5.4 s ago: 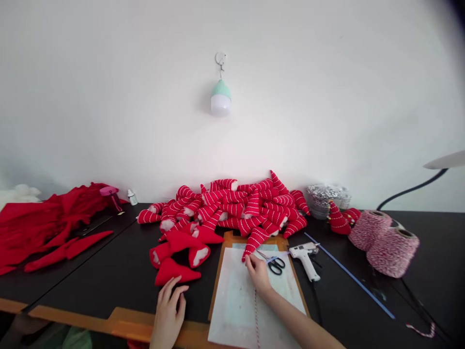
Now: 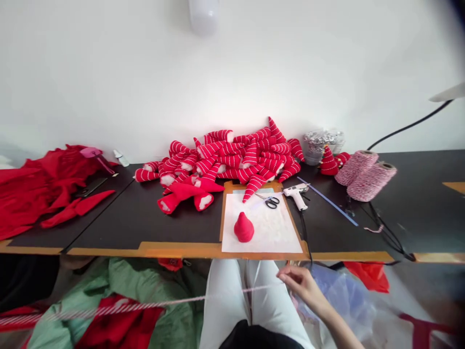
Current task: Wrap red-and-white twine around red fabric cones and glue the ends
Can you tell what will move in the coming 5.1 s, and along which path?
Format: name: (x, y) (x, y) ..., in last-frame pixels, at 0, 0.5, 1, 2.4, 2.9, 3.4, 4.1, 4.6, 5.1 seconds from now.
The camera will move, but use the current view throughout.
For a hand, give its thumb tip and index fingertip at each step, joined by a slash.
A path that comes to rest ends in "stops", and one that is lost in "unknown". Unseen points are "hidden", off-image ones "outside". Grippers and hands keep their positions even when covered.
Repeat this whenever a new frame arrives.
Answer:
red stuffed fabric cone: (243, 228) (243, 228) (243, 228) (244, 226) (253, 248) stops
length of red-and-white twine: (167, 302) (99, 289) (187, 284) (225, 275) (230, 279) stops
white hot glue gun: (296, 194) (296, 194) (296, 194) (315, 190) (288, 256) stops
right hand: (276, 276)/(275, 283) (175, 297)/(181, 301) (195, 314)/(194, 319) (305, 194)/(305, 199) (268, 256)/(267, 261) (272, 258)/(271, 263) (268, 255)/(267, 259) (268, 254)/(270, 263) (268, 252)/(267, 261)

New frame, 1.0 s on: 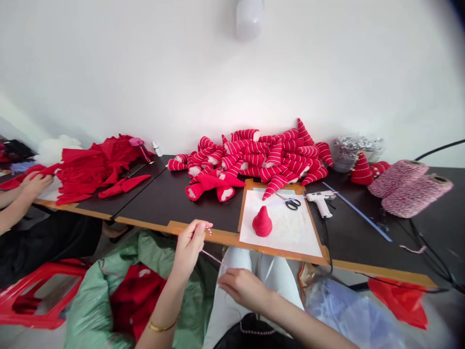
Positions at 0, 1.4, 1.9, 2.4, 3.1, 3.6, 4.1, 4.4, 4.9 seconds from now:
red stuffed fabric cone: (262, 222) (264, 218) (274, 237) (276, 236) (275, 235) (275, 234) (276, 234) (277, 234) (270, 218)
length of red-and-white twine: (211, 257) (243, 259) (250, 260) stops
white hot glue gun: (321, 201) (344, 193) (311, 247) (312, 251) (310, 247) (310, 246) (310, 246) (311, 246) (325, 245)
left hand: (205, 222)/(210, 228) (266, 210)/(265, 206) (275, 214)/(269, 216) (279, 216)/(273, 217) (279, 215)/(273, 216) (279, 216)/(273, 216) (280, 215)/(274, 215) (279, 216)/(273, 216) (274, 215)/(271, 211)
right hand: (215, 284)/(213, 288) (331, 197)/(331, 203) (289, 245)/(287, 251) (292, 250)/(289, 256) (288, 245)/(287, 250) (289, 244)/(289, 254) (290, 241)/(287, 250) (290, 242)/(287, 250) (303, 245)/(299, 257)

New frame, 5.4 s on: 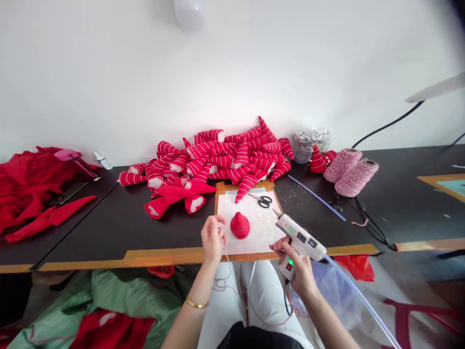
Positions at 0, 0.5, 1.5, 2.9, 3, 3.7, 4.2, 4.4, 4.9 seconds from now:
length of red-and-white twine: (227, 268) (252, 257) (218, 283) stops
white hot glue gun: (299, 240) (288, 236) (288, 237) (269, 240) stops
left hand: (213, 216)/(222, 222) (235, 225)/(234, 252) (235, 222)/(234, 223) (238, 219)/(237, 219) stops
right hand: (284, 241)/(282, 246) (261, 249)/(267, 245) (268, 239)/(267, 241) (253, 246)/(255, 252) stops

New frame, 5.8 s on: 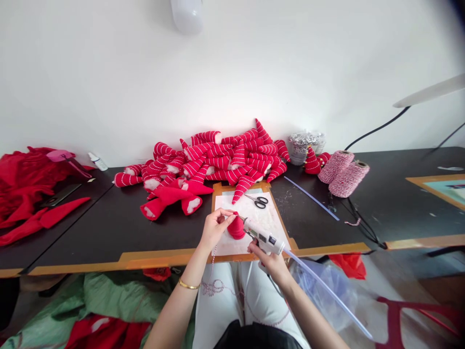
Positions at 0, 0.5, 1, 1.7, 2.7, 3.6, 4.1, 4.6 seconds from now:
red stuffed fabric cone: (236, 227) (236, 227) (248, 253) (242, 276) (220, 160) (222, 155) (224, 163) (218, 160)
length of red-and-white twine: (214, 282) (214, 282) (216, 283) hidden (238, 210) (238, 213) (236, 218) (237, 212)
white hot glue gun: (264, 238) (278, 218) (291, 206) stops
left hand: (235, 217)/(233, 218) (233, 216)/(229, 215) (241, 222)/(234, 214) (247, 269)/(247, 255) (222, 165)/(224, 164) (222, 156)/(207, 145) (228, 159)/(215, 153) (214, 149)/(223, 153)
right hand: (250, 244)/(252, 249) (267, 223)/(271, 224) (267, 218)/(263, 209) (265, 238)/(250, 220) (232, 166)/(236, 175) (229, 166)/(233, 174) (220, 178)/(228, 183) (225, 172)/(228, 178)

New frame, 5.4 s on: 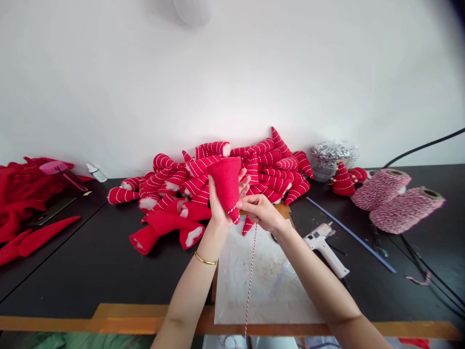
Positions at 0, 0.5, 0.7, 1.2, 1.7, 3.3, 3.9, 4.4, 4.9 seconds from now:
red stuffed fabric cone: (227, 186) (230, 186) (231, 185) (230, 188) (234, 185) (233, 187) stops
right hand: (237, 203)/(235, 208) (234, 206)/(239, 211) (238, 206)/(242, 211) (241, 201)/(242, 208) (241, 198)/(244, 199) (239, 203)/(242, 207) (244, 199)/(246, 205) (242, 199)/(242, 204) (240, 204)/(241, 207)

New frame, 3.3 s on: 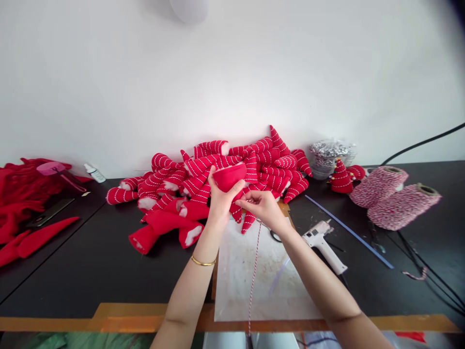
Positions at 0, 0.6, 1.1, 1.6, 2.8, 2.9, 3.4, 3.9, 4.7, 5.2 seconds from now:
red stuffed fabric cone: (232, 186) (232, 190) (234, 190) (233, 188) (238, 190) (238, 192) (235, 194) (235, 195) (235, 194) (239, 195)
length of red-and-white twine: (254, 271) (255, 272) (254, 272) (253, 272) (257, 272) (254, 273) (263, 266) (262, 266) (269, 268) (268, 267)
left hand: (240, 181)/(218, 165) (217, 170)/(236, 172) (216, 173)/(236, 170) (242, 180)/(216, 166) (238, 177)/(223, 167) (241, 179)/(228, 167) (231, 172)/(240, 171) (219, 170)/(243, 171) (236, 178)/(228, 166) (230, 173)/(243, 172)
right hand: (237, 202)/(240, 206) (242, 198)/(244, 204) (240, 198)/(241, 203) (238, 203)/(239, 206) (240, 196)/(244, 198) (238, 199)/(243, 202) (247, 191)/(249, 198) (244, 192)/(244, 198) (245, 193)/(249, 198) (250, 190)/(252, 196)

